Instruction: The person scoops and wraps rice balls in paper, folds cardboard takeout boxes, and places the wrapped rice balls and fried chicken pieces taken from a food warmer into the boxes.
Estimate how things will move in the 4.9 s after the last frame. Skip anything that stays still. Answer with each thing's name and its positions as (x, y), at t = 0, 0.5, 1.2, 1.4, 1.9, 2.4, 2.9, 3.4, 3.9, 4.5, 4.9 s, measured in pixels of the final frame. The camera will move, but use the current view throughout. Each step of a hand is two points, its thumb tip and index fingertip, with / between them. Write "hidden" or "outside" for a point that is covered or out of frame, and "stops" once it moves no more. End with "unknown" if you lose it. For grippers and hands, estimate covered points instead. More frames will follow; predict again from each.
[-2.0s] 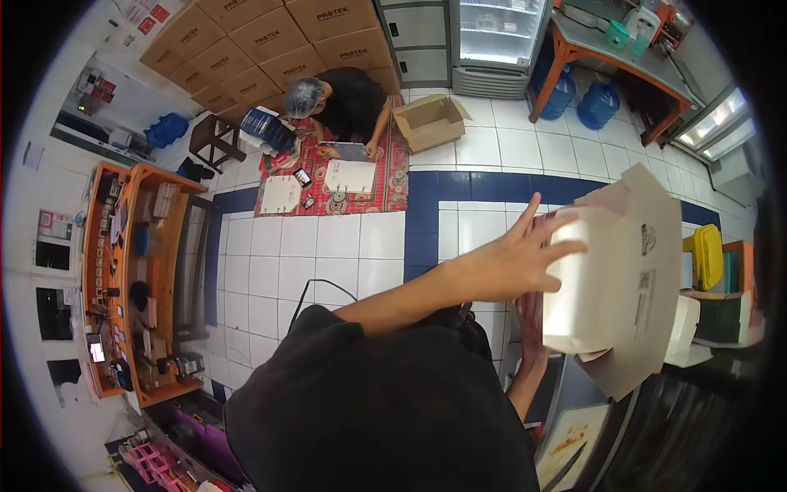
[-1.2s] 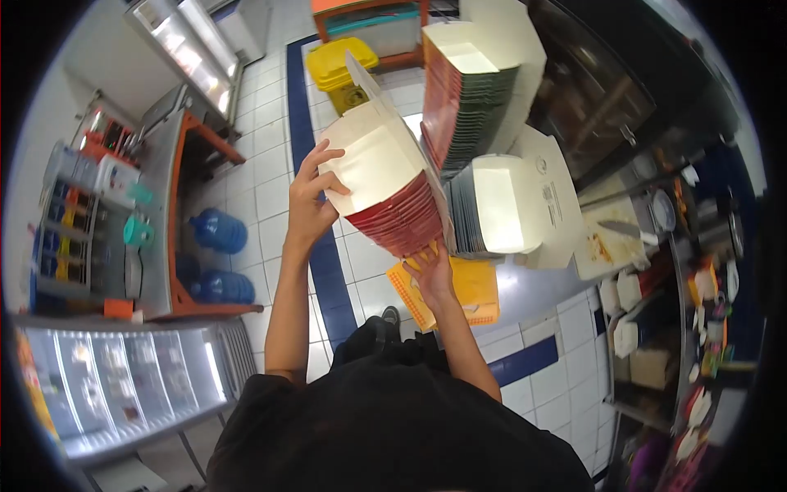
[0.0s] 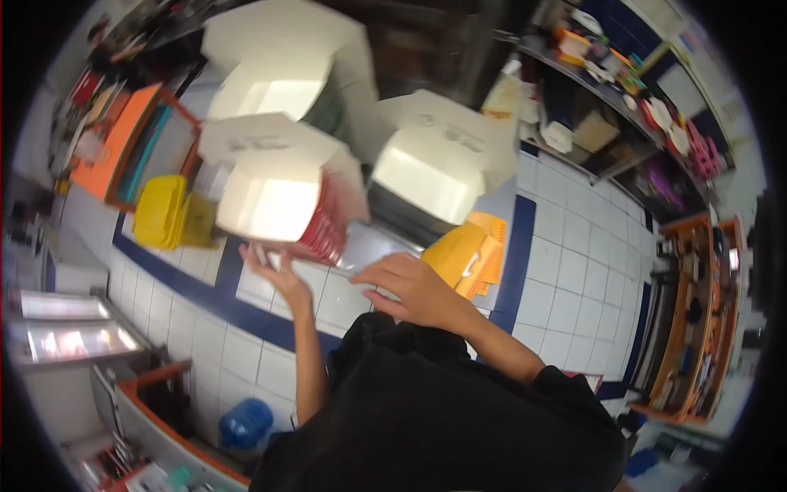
stack of red takeout boxes: (310, 219) (296, 238) (309, 205) (321, 211) (336, 208) (389, 222) stops
red and white takeout box: (273, 197) (248, 206) (263, 195) (268, 187) (295, 162) (447, 240) (642, 279) (674, 242) (685, 186) (680, 138) (667, 114)
left hand: (285, 249)/(245, 247) (261, 258)/(246, 251) (251, 237)/(233, 228) (255, 234)/(247, 216) (391, 208)/(382, 184) (503, 226)/(491, 209) (601, 247)/(590, 241) (636, 221)/(631, 230) (661, 177)/(657, 173) (653, 126)/(646, 117) (637, 110)/(637, 99)
right hand: (374, 294)/(360, 277) (268, 251)/(273, 240) (263, 251)/(280, 243) (260, 262)/(273, 257) (266, 239)/(272, 232) (439, 410)/(431, 380) (658, 342)/(657, 345) (663, 266)/(665, 271) (671, 215)/(664, 212) (676, 161)/(672, 163) (662, 135)/(660, 139)

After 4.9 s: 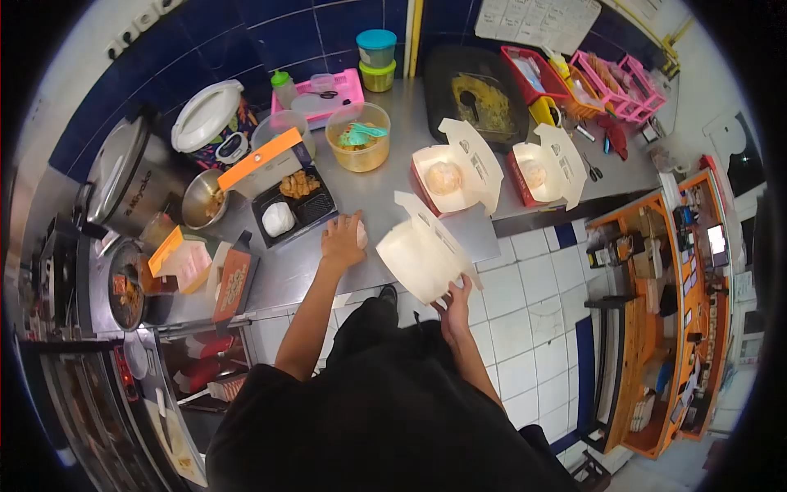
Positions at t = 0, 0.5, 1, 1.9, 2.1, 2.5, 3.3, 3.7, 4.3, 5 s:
red and white takeout box: (424, 255) (410, 221) (400, 210) stops
paper-wrapped rice ball: (357, 232) (388, 198) (371, 229) hidden hidden hidden hidden hidden hidden hidden
white-handled knife: (165, 433) (165, 433) (165, 433) (165, 433) (165, 433) (165, 424) (165, 412) stops
food warmer sliding glass door: hidden hidden hidden (89, 402) (89, 402) (89, 402) (89, 402) (89, 402) (89, 402) (94, 428)
left hand: (362, 253)/(360, 212) (396, 216)/(385, 184) (351, 285)/(338, 269) (182, 472)/(183, 455) (172, 457)/(178, 445) (165, 441)/(169, 437) (150, 468)/(149, 462) (152, 469)/(152, 458) (140, 474)/(137, 455) (99, 432)/(101, 426)
right hand: (452, 281)/(461, 272) (424, 247)/(433, 241) (400, 296)/(401, 287) (197, 399)/(199, 398) (168, 408)/(166, 405) (167, 405)/(155, 404) (157, 466)/(149, 459) (158, 466)/(156, 464) (153, 459)/(151, 453) (82, 395)/(82, 392)

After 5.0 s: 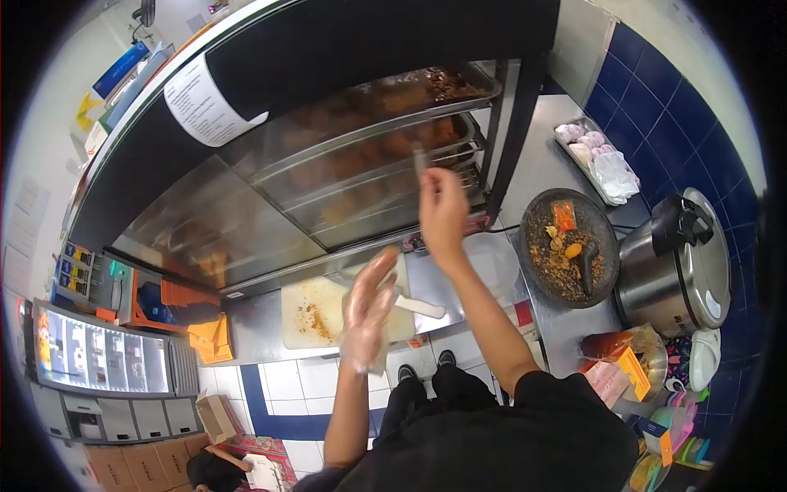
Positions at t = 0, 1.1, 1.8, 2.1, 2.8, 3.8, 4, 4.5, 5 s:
food warmer sliding glass door: (338, 184) (255, 202) stops
fried chicken piece: hidden hidden (412, 151) (422, 147) (460, 259) outside stops
fried chicken piece: hidden hidden hidden hidden (499, 278) outside hidden outside hidden
left hand: (387, 290)/(380, 253) (436, 131)/(406, 133) (422, 140)/(388, 129) (434, 131)/(413, 129) (470, 265)/(493, 255) outside unknown
right hand: (426, 178)/(429, 174) (468, 318)/(468, 308) (472, 313)/(462, 309) (458, 315)/(448, 312) (505, 404)/(497, 396) outside outside outside outside

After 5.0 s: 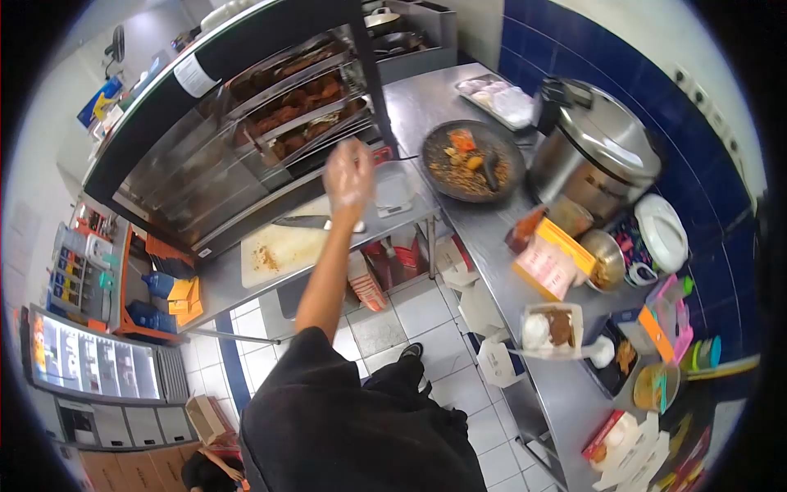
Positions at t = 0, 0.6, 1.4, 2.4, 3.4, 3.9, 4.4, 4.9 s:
fried chicken piece: hidden (330, 92) (319, 96) outside hidden hidden hidden hidden
left hand: (364, 149)/(361, 148) (342, 83)/(327, 75) (332, 98)/(328, 94) outside (406, 382)/(430, 394) (232, 300)/(250, 292) (181, 255)/(188, 252) (147, 216)/(141, 217)
right hand: (472, 456)/(469, 452) (469, 426)/(464, 425) (451, 459)/(445, 457) outside (440, 394)/(440, 391) (376, 233)/(376, 214) (382, 235)/(378, 213) (251, 161)/(261, 156)

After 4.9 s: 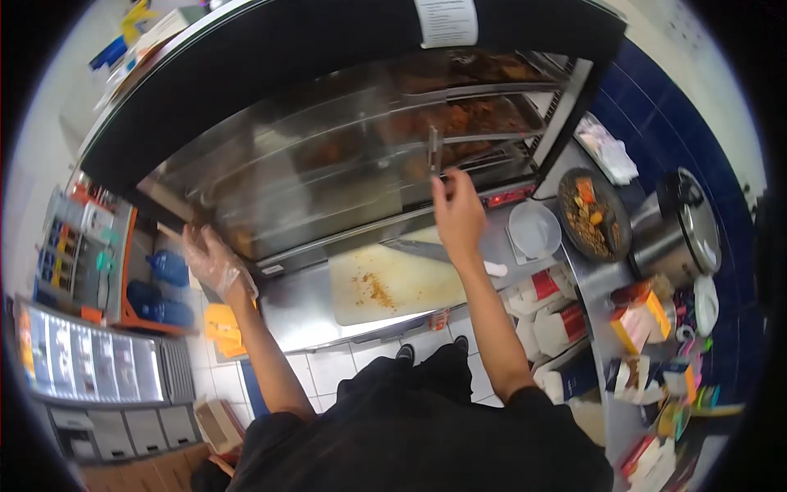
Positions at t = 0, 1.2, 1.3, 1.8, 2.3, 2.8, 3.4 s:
white-handled knife: (437, 253) (437, 253) (437, 253) (437, 253) (439, 258) (435, 266) (488, 292)
food warmer sliding glass door: (363, 154) (461, 131) stops
left hand: (206, 228)/(189, 225) (369, 294)/(397, 291) (388, 310)/(421, 311) (371, 299)/(398, 305) (346, 285)/(375, 281) (348, 280)/(378, 276) (412, 275)/(429, 262)
right hand: (438, 181)/(450, 176) (452, 252)/(453, 245) (423, 311)/(421, 301) (451, 284)/(452, 284) (476, 281)/(478, 270) (469, 289)/(473, 275) (438, 336)/(460, 320)

